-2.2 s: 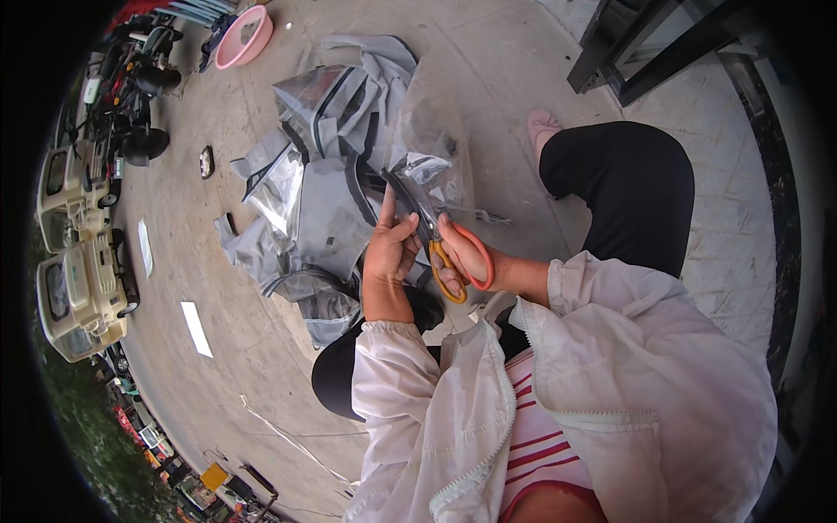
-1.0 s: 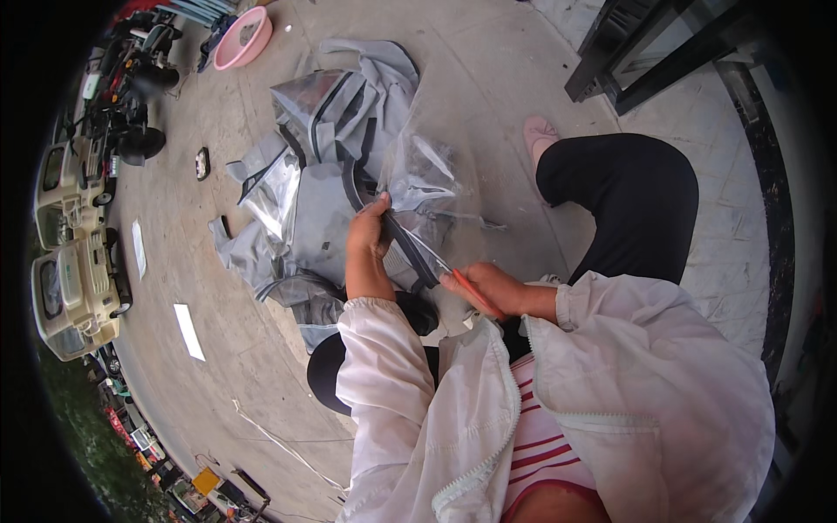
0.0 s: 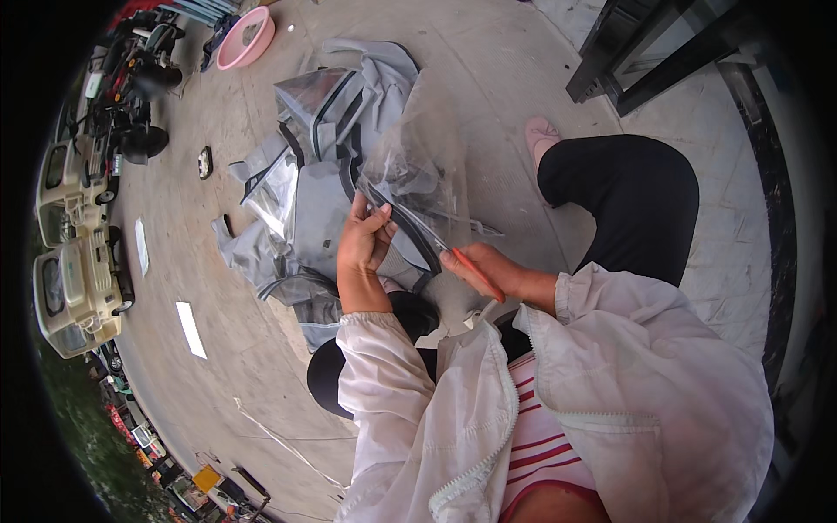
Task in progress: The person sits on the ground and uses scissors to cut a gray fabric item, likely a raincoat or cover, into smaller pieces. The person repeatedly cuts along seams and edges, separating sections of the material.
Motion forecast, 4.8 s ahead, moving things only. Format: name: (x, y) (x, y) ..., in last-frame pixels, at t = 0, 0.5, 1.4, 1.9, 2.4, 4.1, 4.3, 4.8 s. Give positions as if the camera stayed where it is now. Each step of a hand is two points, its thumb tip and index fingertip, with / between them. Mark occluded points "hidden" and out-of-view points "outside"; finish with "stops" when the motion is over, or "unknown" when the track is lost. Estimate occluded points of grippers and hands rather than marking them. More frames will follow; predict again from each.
orange-handled scissors: (447, 250) (443, 243) (442, 233) (454, 262) (442, 260) stops
gray fabric cover with dark trim: (324, 199) (324, 197) (325, 196) (325, 195) (284, 195) (320, 194) stops
clear plastic sheet: (418, 163) (431, 173) (451, 180) (458, 199) (394, 148) (448, 191) (446, 195) (453, 200)
left hand: (388, 205)/(379, 183) (403, 216)/(391, 185) (429, 237)/(412, 196) (394, 208)/(418, 208) (320, 172)/(307, 148) (404, 230)/(386, 185) (405, 233)/(385, 187) (412, 242)/(396, 194)
right hand: (441, 254)/(465, 278) (438, 243)/(463, 276) (444, 227)/(453, 264) (450, 260)/(484, 295) (434, 275)/(463, 280) (450, 263)/(462, 298) (450, 266)/(467, 302) (448, 256)/(462, 293)

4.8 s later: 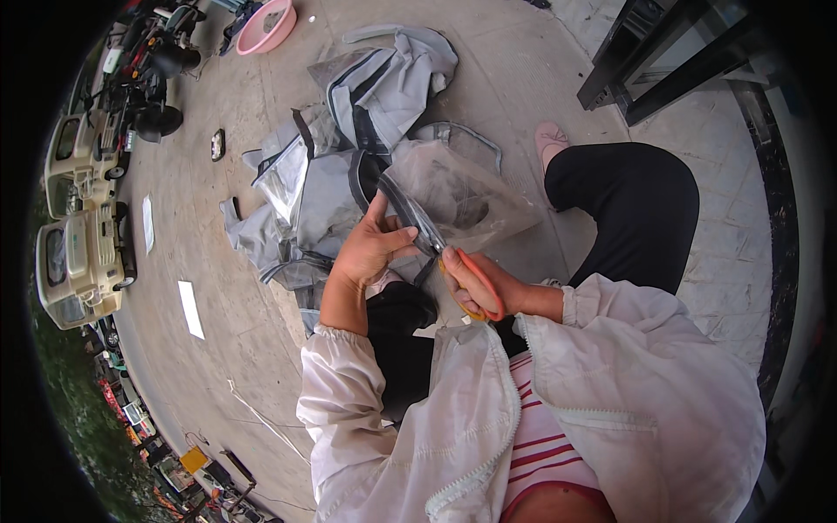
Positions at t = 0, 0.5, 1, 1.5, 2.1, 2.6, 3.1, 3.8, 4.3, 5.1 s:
orange-handled scissors: (446, 251) (441, 242) (454, 254) (464, 261) (457, 255) (456, 258) (456, 252) (467, 260) (494, 269) (477, 218)
clear plastic sheet: (458, 194) (467, 197) (475, 206) (465, 202) (459, 195) (462, 204) (471, 206) (477, 223) (498, 234) (496, 249)
left hand: (416, 232)/(403, 184) (423, 239)/(412, 191) (398, 200)/(429, 217) (393, 189)/(405, 191) (388, 206)/(395, 209) (400, 213)/(402, 213) (413, 222)/(416, 217) (419, 250)/(419, 245) (446, 245)/(475, 248) (459, 216)/(467, 210)
right hand: (449, 247)/(461, 285) (451, 234)/(454, 272) (454, 252)/(471, 286) (454, 264)/(475, 298) (448, 262)/(468, 281) (448, 262)/(469, 287) (453, 250)/(469, 283) (458, 262)/(484, 293) (486, 277)/(518, 291) (476, 248)/(493, 210)

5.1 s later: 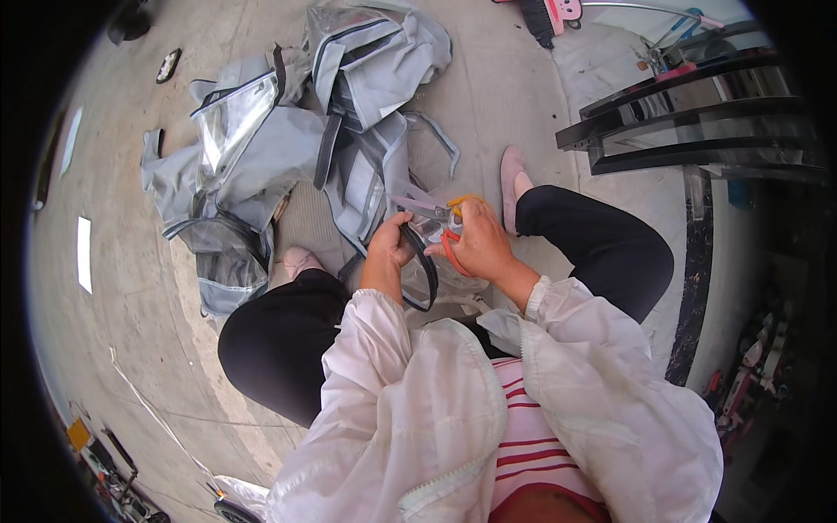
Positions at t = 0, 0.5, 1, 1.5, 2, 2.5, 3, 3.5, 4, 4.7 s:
orange-handled scissors: (443, 218) (447, 247) (432, 271) (471, 266) (478, 286) (466, 295) (459, 272) (454, 266) (450, 271) (443, 278)
clear plastic sheet: (435, 255) (429, 244) (445, 233) (454, 243) (462, 250) (468, 258) (471, 251) (471, 245) (469, 247) (469, 257)
left hand: (406, 212)/(415, 208) (396, 223)/(395, 227) (390, 234)/(387, 244) (419, 177)/(427, 182) (418, 178)/(424, 175) (421, 204)/(428, 184) (425, 216)/(427, 190) (425, 224)/(427, 198) (412, 201)/(417, 201) (413, 204)/(404, 211)
right hand: (434, 249)/(462, 214) (433, 273)/(457, 250) (419, 302)/(440, 271) (466, 284)/(479, 270) (464, 300)/(477, 306) (463, 297)/(471, 329) (459, 271)/(455, 306) (463, 258)/(452, 297) (443, 274)/(457, 305) (433, 284)/(457, 316)

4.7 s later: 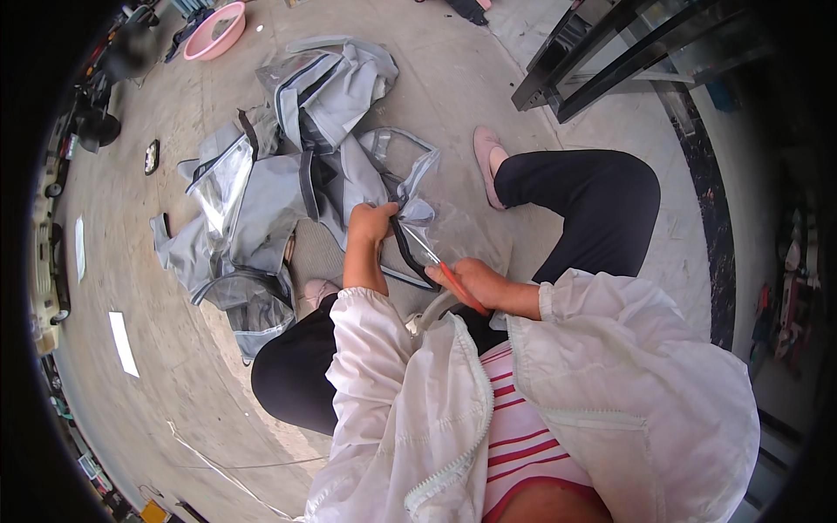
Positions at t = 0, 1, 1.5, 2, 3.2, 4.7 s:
orange-handled scissors: (438, 261) (435, 247) (429, 234) (431, 237) (434, 246) (406, 242)
clear plastic sheet: (464, 238) (459, 220) (462, 220) (464, 222) stops
left hand: (396, 205)/(391, 215) (372, 176)/(378, 181) (376, 180)/(380, 181) (381, 177)/(385, 177) (396, 216)/(390, 198) (385, 246)/(382, 221)
right hand: (429, 269)/(464, 294) (428, 249)/(447, 278) (423, 236)/(441, 273) (425, 237)/(445, 275) (432, 246)/(450, 284) (402, 234)/(408, 276)

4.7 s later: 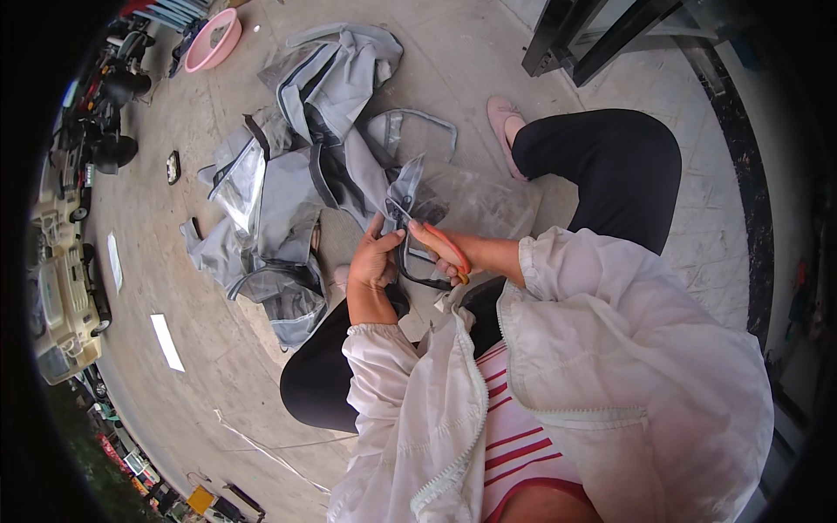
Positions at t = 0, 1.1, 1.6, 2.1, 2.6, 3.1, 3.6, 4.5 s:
orange-handled scissors: (421, 228) (376, 112) (424, 197) (456, 207) (509, 221) (512, 250) (508, 250) (488, 254)
gray fabric cover with dark trim: (293, 183) (283, 163) (288, 190) (296, 189) stops
clear plastic sheet: (481, 207) (415, 196) (426, 248) (419, 273) (439, 276) (434, 278) stops
left hand: (400, 232)/(397, 206) (304, 130)/(302, 119) (372, 209)/(362, 207) (478, 264)/(451, 257) (486, 285)/(484, 283) (487, 286)/(487, 284) (484, 287)/(484, 285) (488, 293)/(487, 290)
right hand: (414, 220)/(427, 260) (382, 136)/(396, 129) (426, 221)/(438, 223) (452, 227)/(468, 231) (497, 238)/(564, 234) (496, 259)/(556, 265) (499, 264)/(565, 254) (473, 257)/(521, 266)

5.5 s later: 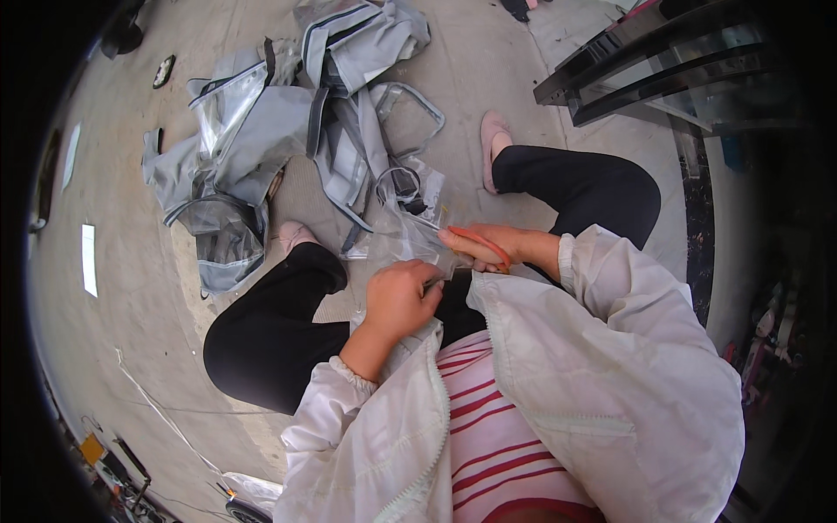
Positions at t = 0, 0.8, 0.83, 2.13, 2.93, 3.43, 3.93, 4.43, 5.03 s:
orange-handled scissors: (451, 231) (441, 237) (441, 236) (410, 219) (407, 170) (411, 112) (500, 7) outside outside
clear plastic sheet: (403, 235) (407, 237) (406, 237) (402, 241) (398, 238) (316, 63) (253, 52) (434, 56) (335, 19)
left hand: (434, 283)/(437, 274) (376, 226)/(377, 221) (375, 226)/(377, 220) (377, 232)/(379, 219) (355, 209)/(365, 201) unknown
right hand: (441, 230)/(477, 263) (440, 233)/(445, 268) (440, 232)/(443, 266) (406, 222)/(410, 245) (405, 171)/(424, 203) (404, 142)/(406, 132) (461, 41)/(454, 50) outside outside

